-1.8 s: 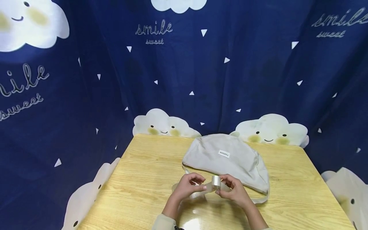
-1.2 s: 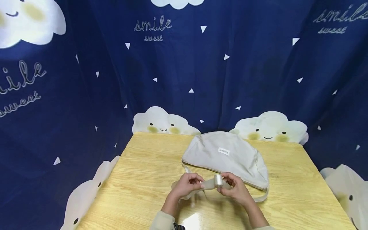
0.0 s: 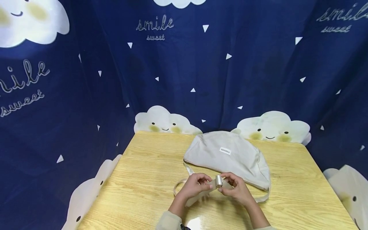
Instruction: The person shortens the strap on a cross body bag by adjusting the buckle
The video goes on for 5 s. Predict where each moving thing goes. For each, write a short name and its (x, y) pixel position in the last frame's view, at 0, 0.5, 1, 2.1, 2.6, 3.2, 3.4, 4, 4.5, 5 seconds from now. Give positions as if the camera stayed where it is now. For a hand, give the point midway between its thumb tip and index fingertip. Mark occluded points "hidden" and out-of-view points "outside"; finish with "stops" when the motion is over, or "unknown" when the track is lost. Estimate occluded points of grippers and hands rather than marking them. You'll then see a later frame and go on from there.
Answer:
left hand: (213, 184) (205, 184) (199, 183) (217, 183) stops
right hand: (221, 183) (222, 184) (222, 184) (220, 184) (219, 184) (227, 186) (229, 186) (226, 183) (221, 182) (228, 189)

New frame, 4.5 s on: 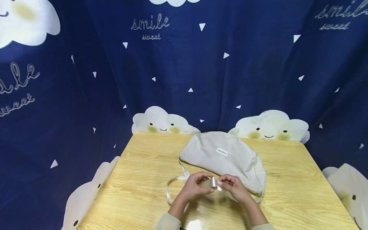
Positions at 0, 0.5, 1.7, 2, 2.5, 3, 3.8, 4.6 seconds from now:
light beige crossbody bag with strap: (224, 158) (224, 159) (221, 160) (220, 159) (219, 160) stops
right hand: (220, 183) (227, 190) (226, 188) (222, 186) (220, 184) (223, 187) (218, 184) (215, 185)

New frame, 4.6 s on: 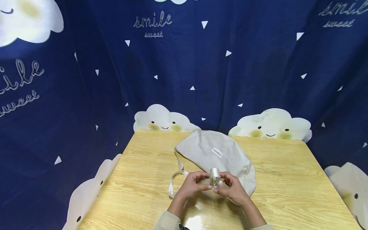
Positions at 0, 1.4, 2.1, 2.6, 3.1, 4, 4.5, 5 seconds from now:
left hand: (213, 182) (205, 185) (200, 185) (193, 183) (204, 181) (202, 182) (192, 180) (187, 180)
right hand: (216, 182) (222, 183) (224, 183) stops

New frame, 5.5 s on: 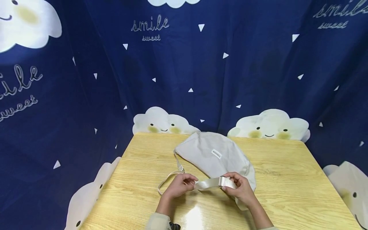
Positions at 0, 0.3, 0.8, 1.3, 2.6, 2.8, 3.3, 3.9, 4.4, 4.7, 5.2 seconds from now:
left hand: (197, 183) (209, 182) (219, 183) (219, 185) (217, 188) (218, 188) (217, 185) (215, 184) (214, 183) stops

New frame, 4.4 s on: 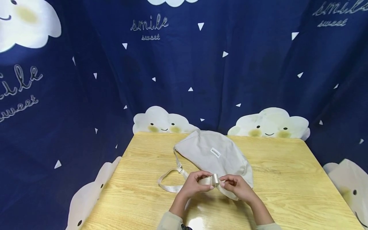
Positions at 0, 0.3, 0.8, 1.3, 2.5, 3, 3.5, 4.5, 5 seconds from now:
left hand: (214, 181) (213, 181) (212, 181) (212, 181) (205, 184) (201, 186) (191, 182) (196, 181) (196, 183)
right hand: (222, 183) (226, 186) (223, 184) (216, 182) (219, 184) (221, 185) (224, 187) (224, 197) (228, 195)

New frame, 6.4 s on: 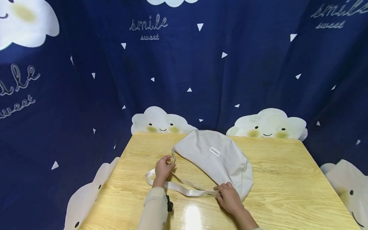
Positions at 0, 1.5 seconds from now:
light beige crossbody bag with strap: (215, 157) (224, 155)
left hand: (176, 160) (171, 168)
right hand: (217, 192) (254, 190)

